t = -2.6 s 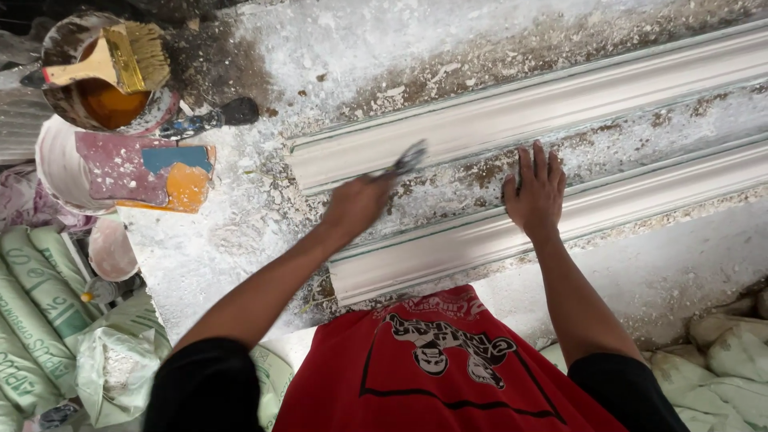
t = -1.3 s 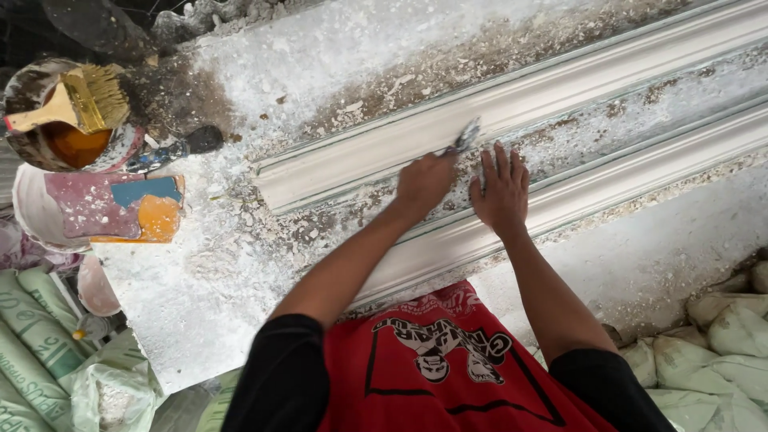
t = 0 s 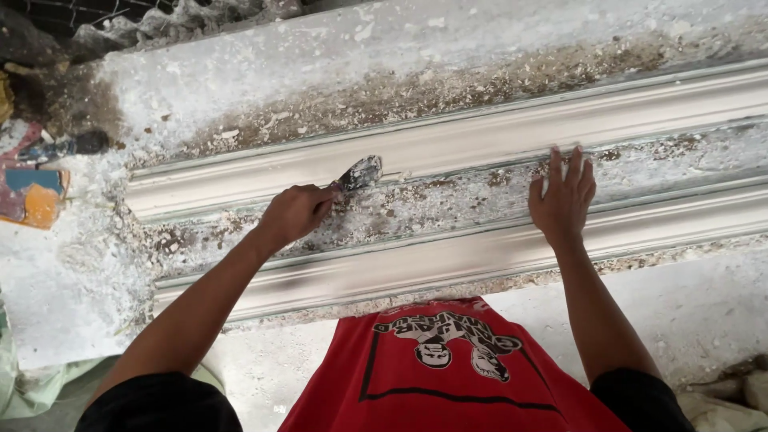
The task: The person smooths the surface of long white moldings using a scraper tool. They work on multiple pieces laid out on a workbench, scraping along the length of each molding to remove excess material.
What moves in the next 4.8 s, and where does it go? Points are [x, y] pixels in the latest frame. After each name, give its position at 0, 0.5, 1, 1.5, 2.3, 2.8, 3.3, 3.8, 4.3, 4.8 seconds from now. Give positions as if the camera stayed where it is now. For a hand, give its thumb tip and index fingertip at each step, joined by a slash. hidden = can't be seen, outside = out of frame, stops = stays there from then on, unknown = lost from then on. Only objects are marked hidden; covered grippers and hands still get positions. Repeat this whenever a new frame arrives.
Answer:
metal scraper: [353, 179] [386, 175] [394, 173] [449, 166] [421, 216] [411, 211] [398, 212] [383, 212] [480, 156] [530, 145]
left hand: [338, 202]/[345, 195] [370, 204]/[378, 196] [377, 203]/[389, 190] [435, 191]/[441, 184] [404, 250]/[415, 235] [399, 249]/[403, 232] [388, 248]/[390, 232] [364, 237]/[366, 214] [457, 187]/[466, 172] [500, 176]/[507, 165]
right hand: [537, 178]/[555, 148] [537, 178]/[556, 149] [538, 178]/[559, 149] [538, 178]/[556, 150] [543, 175]/[566, 147] [461, 246]/[458, 228] [459, 290]/[456, 277] [631, 204]/[622, 202] [663, 166]/[682, 139] [667, 172]/[689, 144]

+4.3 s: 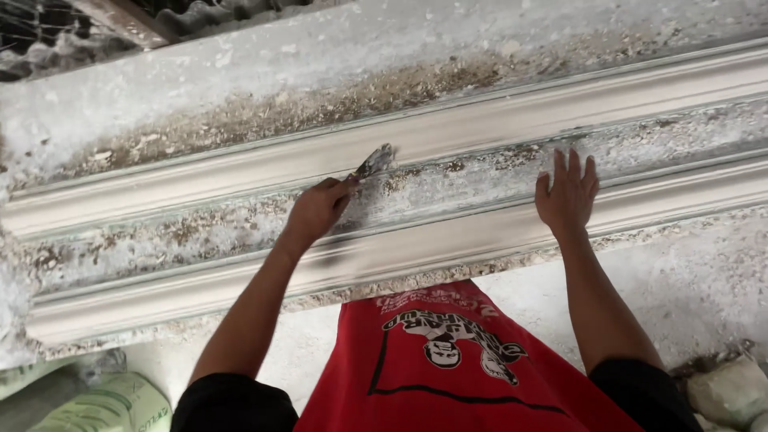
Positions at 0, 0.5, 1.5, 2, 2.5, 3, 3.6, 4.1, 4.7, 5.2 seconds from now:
metal scraper: [368, 167] [418, 156] [432, 151] [434, 149] [519, 137] [582, 124] [553, 136] [591, 137] [580, 141] [613, 136]
left hand: [347, 197]/[356, 183] [391, 186]/[399, 175] [412, 177]/[422, 163] [415, 176]/[425, 162] [497, 165]/[507, 157] [557, 152]/[564, 145] [528, 166]/[536, 154] [569, 165]/[576, 153] [564, 166]/[568, 157] [593, 163]/[600, 150]
right hand: [544, 175]/[559, 150] [547, 180]/[564, 154] [544, 179]/[562, 155] [541, 179]/[558, 156] [540, 181]/[556, 157] [526, 185]/[555, 156] [677, 169]/[678, 162] [705, 156]/[728, 130] stops

